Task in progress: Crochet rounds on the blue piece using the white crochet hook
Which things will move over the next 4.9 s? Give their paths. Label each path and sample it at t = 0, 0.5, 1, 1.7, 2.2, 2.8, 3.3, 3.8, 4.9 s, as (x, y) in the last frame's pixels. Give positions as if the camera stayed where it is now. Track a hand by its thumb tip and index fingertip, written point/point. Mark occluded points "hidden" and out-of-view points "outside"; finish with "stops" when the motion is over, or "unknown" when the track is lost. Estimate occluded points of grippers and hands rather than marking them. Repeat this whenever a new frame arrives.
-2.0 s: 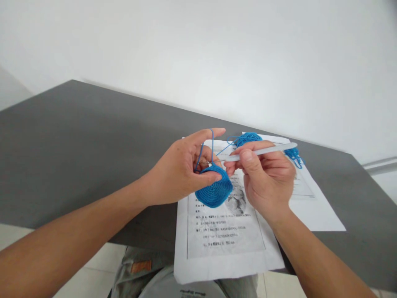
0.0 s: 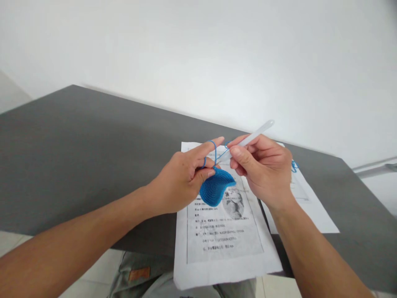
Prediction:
blue crochet piece: (215, 186) (188, 145) (204, 164) (212, 175) (214, 181) (213, 181) (213, 182) (212, 185) (211, 187)
white crochet hook: (246, 141) (193, 73) (227, 106) (249, 124) (249, 138) (241, 137) (243, 141) (238, 139) (239, 150)
orange stitch marker: (194, 170) (194, 170) hidden hidden hidden hidden (231, 158) (223, 166) (218, 169)
left hand: (214, 171)/(224, 142) (199, 133)/(179, 95) (204, 151)/(198, 113) (208, 159)/(208, 123) (208, 164)/(213, 133) (210, 165)/(211, 136) (210, 166)/(214, 139) (210, 167)/(214, 142) (207, 170)/(216, 150)
right hand: (225, 145)/(228, 151) (206, 166)/(208, 169) (207, 172)/(201, 180) (207, 173)/(196, 178) (239, 148)/(239, 152) (236, 153)/(231, 149) (233, 162)/(234, 157) (221, 166)/(221, 161) (215, 171)/(220, 174)

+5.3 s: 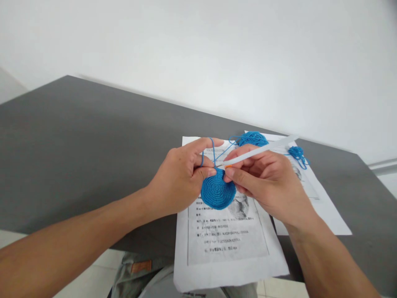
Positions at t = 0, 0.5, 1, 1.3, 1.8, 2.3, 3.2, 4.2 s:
blue crochet piece: (218, 190) (216, 190) (217, 194) (218, 199) (216, 208) (215, 207) stops
white crochet hook: (258, 151) (258, 154) (262, 161) (268, 169) (279, 180) (285, 187) (281, 186) (279, 185)
orange stitch marker: (227, 168) (225, 170) (223, 172) (225, 176) (229, 183) (228, 185) (227, 183) (227, 182)
left hand: (215, 169)/(223, 148) (213, 169)/(222, 147) (216, 174)/(226, 152) (220, 179)/(229, 154) (225, 184)/(234, 159) (222, 183)/(231, 153) (212, 179)/(236, 156) (211, 178)/(233, 161)
right hand: (222, 170)/(226, 166) (221, 173)/(221, 166) (219, 180)/(224, 170) (218, 186)/(226, 173) (219, 199)/(233, 179) (222, 203)/(235, 183) (218, 194)/(229, 166) (216, 192)/(227, 163)

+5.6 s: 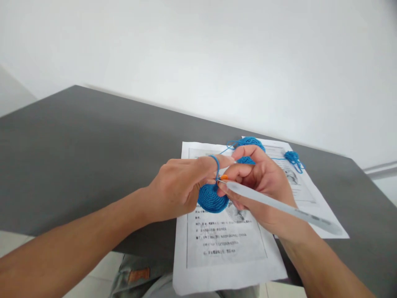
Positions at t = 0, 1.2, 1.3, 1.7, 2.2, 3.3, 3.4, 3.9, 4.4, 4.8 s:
blue crochet piece: (212, 198) (212, 195) (212, 194) (208, 188) (209, 189) (213, 192) (216, 194) (237, 177) (230, 184) (226, 185)
white crochet hook: (278, 205) (269, 216) (268, 214) (264, 211) (271, 195) (258, 166) (259, 168) (302, 159) (281, 164) (272, 166)
orange stitch marker: (225, 177) hidden hidden (226, 168) (227, 167) (222, 164) (222, 165) (249, 147) (239, 159) (236, 162)
left hand: (204, 173)/(222, 179) (199, 177)/(213, 183) (198, 174)/(211, 182) (208, 166)/(208, 172) (211, 165)/(209, 182) (208, 171)/(219, 141) (213, 174)/(220, 140) (244, 165)/(234, 127) (240, 174)/(221, 128) (237, 174)/(224, 133)
right hand: (219, 185)/(235, 162) (213, 176)/(223, 177) (214, 173)/(224, 176) (224, 166)/(227, 170) (228, 165)/(230, 170) (234, 159)/(228, 164) (233, 160)/(227, 165) (278, 145)/(261, 150) (259, 157)/(253, 159) (257, 158)/(248, 159)

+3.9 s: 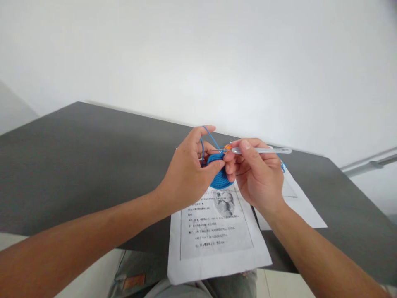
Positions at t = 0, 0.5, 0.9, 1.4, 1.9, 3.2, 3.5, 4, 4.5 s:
blue crochet piece: (220, 172) (217, 180) (213, 181) (211, 180) (209, 180) (211, 181) (209, 183) (211, 187) (209, 184)
white crochet hook: (259, 151) (251, 158) (244, 160) (245, 162) (250, 161) (263, 182) (258, 194) (254, 210) (252, 208)
orange stitch marker: (228, 147) (223, 158) (221, 161) (220, 162) (219, 164) (222, 166) (222, 167) hidden hidden
left hand: (224, 162)/(216, 132) (223, 170)/(208, 134) (221, 170)/(211, 138) (217, 170)/(208, 135) (218, 171)/(209, 137) (214, 168)/(210, 166) (213, 169)/(208, 176) (214, 173)/(209, 182) (212, 170)/(208, 179)
right hand: (241, 141)/(234, 148) (234, 154)/(232, 156) (233, 155)/(228, 157) (233, 158)/(227, 156) (239, 156)/(233, 160) (223, 176)/(232, 171) (221, 185)/(220, 163) (221, 172)/(225, 181) (217, 165)/(222, 177)

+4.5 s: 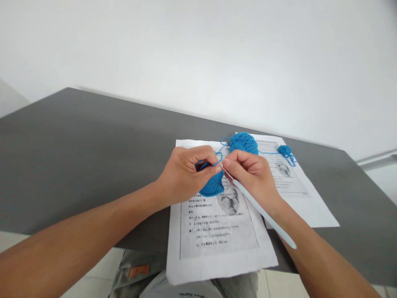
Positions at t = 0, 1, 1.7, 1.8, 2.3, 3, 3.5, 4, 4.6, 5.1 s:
blue crochet piece: (212, 181) (208, 173) (211, 171) (211, 170) (210, 173) (209, 176) stops
white crochet hook: (262, 210) (240, 202) (263, 170) (260, 168) (258, 183) (253, 197) (266, 172) (273, 168) (280, 170) (281, 174)
orange stitch marker: hidden (221, 156) (224, 148) (224, 148) (224, 152) (227, 155) (226, 157) (226, 165) (225, 166) (223, 162)
left hand: (215, 165)/(210, 175) (215, 157)/(211, 162) (222, 156)/(213, 119) (222, 155)/(206, 111) (223, 164)/(200, 117) (231, 164)/(206, 121) (226, 166)/(208, 115) (225, 171)/(215, 122) (224, 170)/(216, 125) (220, 165)/(217, 122)
right hand: (221, 160)/(227, 173) (224, 181)/(228, 164) (244, 165)/(236, 155) (245, 162)/(236, 154) (232, 173)/(229, 161) (227, 179)/(223, 165) (244, 169)/(241, 156) (256, 165)/(243, 160) (257, 166)/(247, 162) (251, 168)/(243, 162)

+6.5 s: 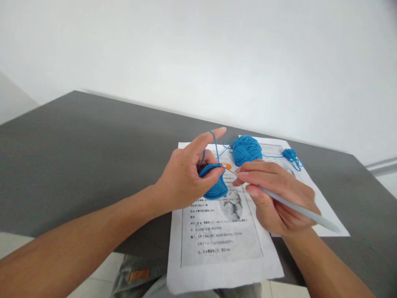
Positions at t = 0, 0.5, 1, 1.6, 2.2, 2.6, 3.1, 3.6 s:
blue crochet piece: (214, 183) (213, 180) (211, 174) (216, 176) (216, 175) (212, 174) (210, 169) (206, 175)
white crochet hook: (285, 202) (280, 202) (263, 196) (265, 189) (267, 183) (263, 195) (244, 201) (248, 211)
orange stitch marker: (228, 166) (227, 161) (222, 155) (231, 157) (232, 158) (228, 158) (222, 155) (221, 161)
left hand: (220, 169)/(223, 132) (216, 163)/(223, 133) (214, 159)/(217, 130) (227, 161)/(220, 125) (233, 160)/(218, 125) (231, 159)/(214, 120) (229, 153)/(210, 116) (231, 157)/(217, 118)
right hand: (243, 187)/(236, 179) (240, 182)/(232, 174) (232, 180)/(228, 170) (237, 175)/(236, 165) (243, 174)/(243, 162) (240, 180)/(231, 166) (227, 185)/(222, 166) (227, 191)/(226, 175)

